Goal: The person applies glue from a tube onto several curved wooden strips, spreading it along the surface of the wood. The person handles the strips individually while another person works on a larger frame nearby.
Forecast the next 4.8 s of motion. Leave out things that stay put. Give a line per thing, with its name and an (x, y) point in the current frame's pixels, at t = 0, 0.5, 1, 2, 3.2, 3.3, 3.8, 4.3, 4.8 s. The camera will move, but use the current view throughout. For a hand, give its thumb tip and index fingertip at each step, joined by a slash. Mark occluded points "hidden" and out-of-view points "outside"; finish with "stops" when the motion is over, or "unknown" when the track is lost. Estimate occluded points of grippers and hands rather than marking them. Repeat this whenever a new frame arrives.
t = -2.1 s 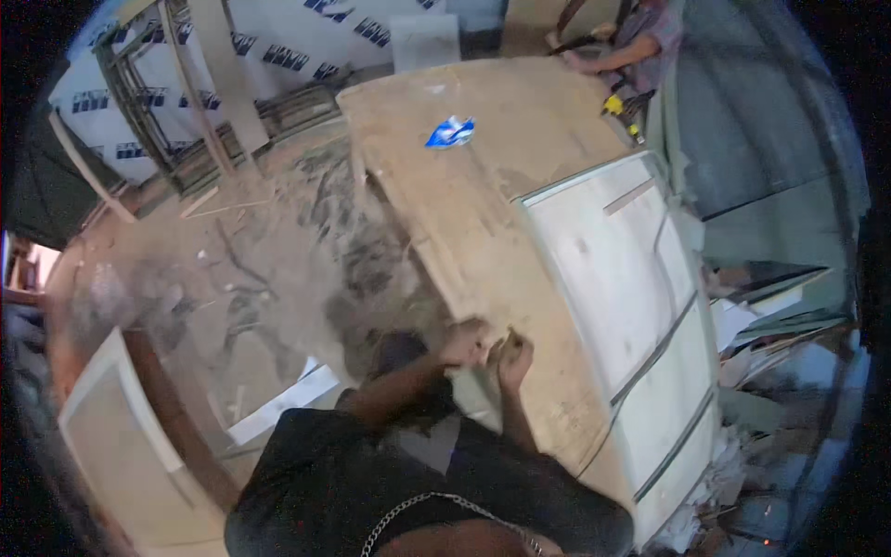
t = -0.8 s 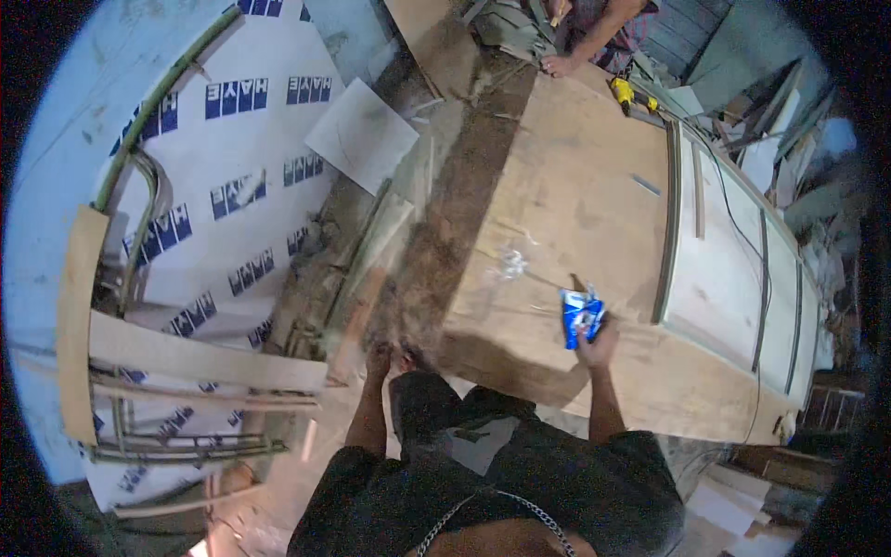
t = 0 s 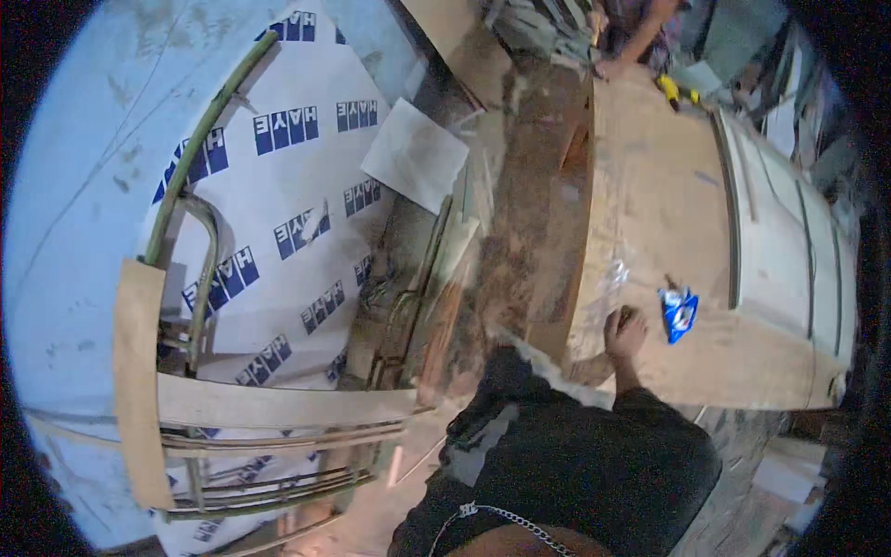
left hand: (444, 440)/(442, 439) (395, 406)/(395, 404) (424, 211)/(422, 207) (626, 189)/(629, 182) (623, 184)/(626, 174) stops
right hand: (616, 310)/(628, 306) (606, 318)/(622, 313) (624, 313)/(628, 317) (638, 383)/(636, 400) (634, 378)/(633, 400) stops

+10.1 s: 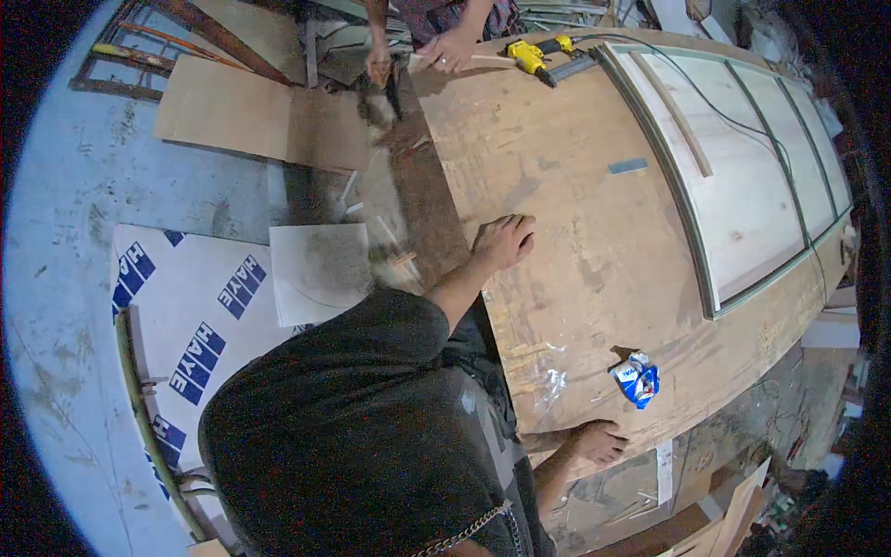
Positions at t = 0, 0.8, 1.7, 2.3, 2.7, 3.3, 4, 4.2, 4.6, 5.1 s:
left hand: (531, 233)/(530, 218) (530, 230)/(529, 214) (530, 229)/(530, 212) (526, 229)/(527, 211) (523, 231)/(524, 212) (528, 232)/(528, 213) (528, 228)/(529, 209) (530, 229)/(530, 210) (525, 235)/(525, 217) (634, 171)/(631, 163)
right hand: (621, 423)/(629, 440) (620, 418)/(629, 434) (616, 416)/(626, 433) (614, 417)/(626, 437) (614, 420)/(627, 440) (614, 421)/(627, 441) (617, 413)/(631, 434) (618, 420)/(630, 439) (612, 425)/(625, 442) (717, 319)/(731, 326)

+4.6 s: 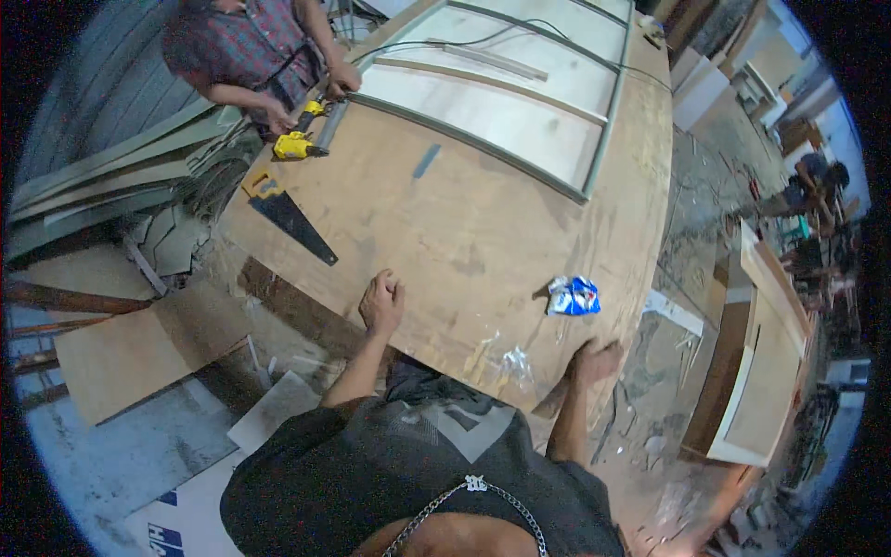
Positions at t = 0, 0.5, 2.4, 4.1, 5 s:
bundle of pale wooden strips: (496, 65) (496, 65) (403, 145) (407, 258) (491, 335)
left hand: (400, 281)/(389, 269) (435, 159)/(429, 154) (389, 154)/(413, 150) (412, 221)/(375, 196) (453, 340)/(461, 309)
right hand: (597, 337)/(619, 337) (592, 197)/(608, 189) (472, 166)/(474, 154) (440, 319)/(463, 289) (540, 376)/(561, 338)

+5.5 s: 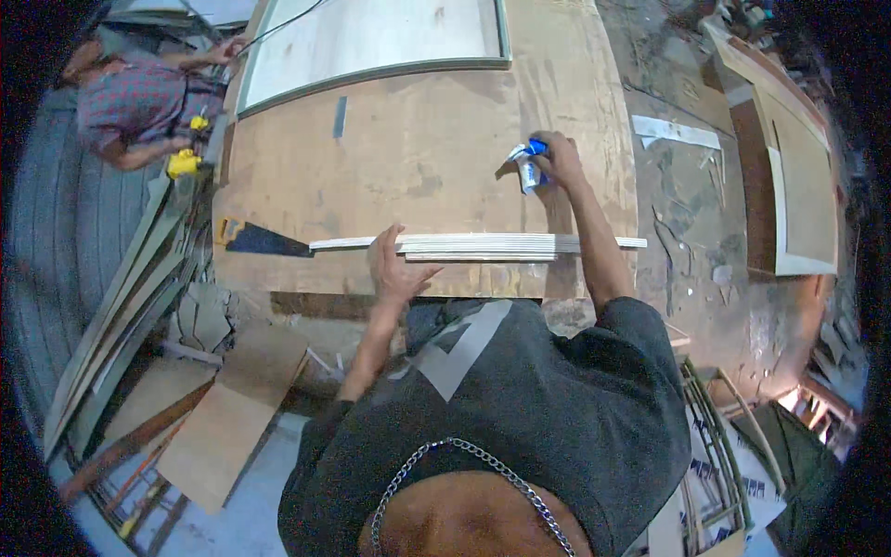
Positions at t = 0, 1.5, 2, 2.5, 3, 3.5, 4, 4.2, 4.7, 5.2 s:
blue and white glue pouch: (530, 162) (358, 237) (335, 242) (331, 227) (343, 227) (346, 230) (341, 237) (333, 246) (344, 237) (363, 242)
bundle of pale wooden strips: (480, 246) (355, 276) (355, 276) (355, 276) (350, 273) (351, 281) (351, 283) (354, 281) (365, 265) (355, 268)
left hand: (444, 263)/(404, 219) (353, 239)/(346, 223) (344, 220)/(349, 216) (329, 228)/(329, 218) (348, 248)/(326, 220) (343, 248)/(328, 225) (343, 248)/(327, 225) (343, 243)/(329, 224) (339, 243)/(335, 226) (334, 238)/(333, 227)
right hand: (534, 156)/(533, 129) (359, 240)/(360, 209) (331, 245)/(336, 201) (330, 217)/(343, 192) (355, 228)/(348, 208) (366, 227)/(349, 211) (346, 232)/(348, 212) (334, 234)/(341, 217) (360, 236)/(341, 225) (377, 234)/(365, 222)

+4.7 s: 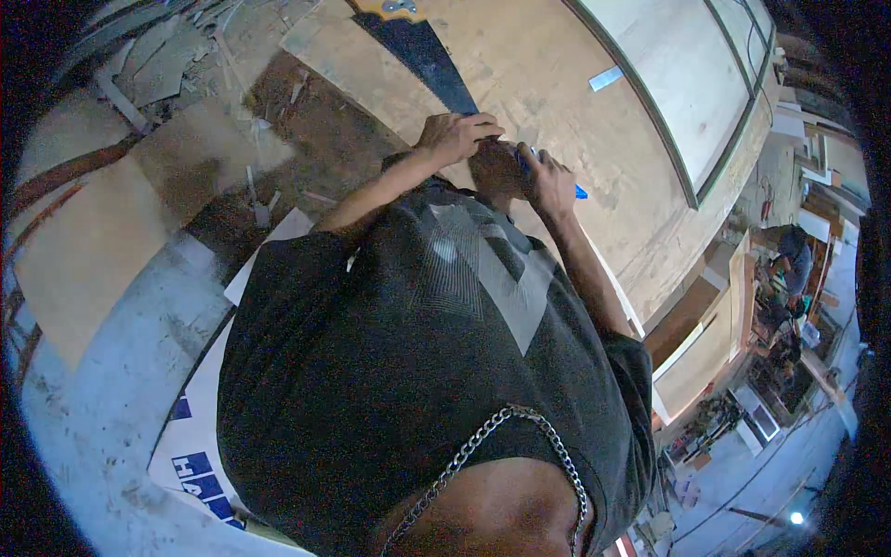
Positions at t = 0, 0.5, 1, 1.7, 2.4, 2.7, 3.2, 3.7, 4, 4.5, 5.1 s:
blue and white glue pouch: (536, 167) (544, 189) (561, 229) (567, 260) (564, 280) (575, 289) (581, 298) (574, 298) (572, 257) (581, 279) (583, 303)
bundle of pale wooden strips: (588, 244) (586, 242) (566, 204) (579, 219) (592, 232) (598, 236) (628, 261) (630, 267) (616, 253) (615, 252) (627, 272)
left hand: (482, 141)/(498, 128) (497, 140)/(499, 127) (498, 141)/(498, 125) (494, 141)/(495, 126) (488, 141)/(490, 126) (485, 141)/(488, 124) (492, 151)/(494, 112) (509, 169)/(518, 130) (497, 171)/(498, 121) (495, 166)/(488, 113) (496, 162)/(492, 107)
right hand: (527, 169)/(525, 144) (543, 185)/(543, 165) (563, 215)/(573, 206) (575, 248)/(582, 243) (569, 276)/(583, 265) (580, 281)/(592, 275) (583, 294)/(597, 285) (571, 291)/(593, 276) (569, 254)/(585, 242) (581, 269)/(597, 263) (583, 297)/(599, 291)

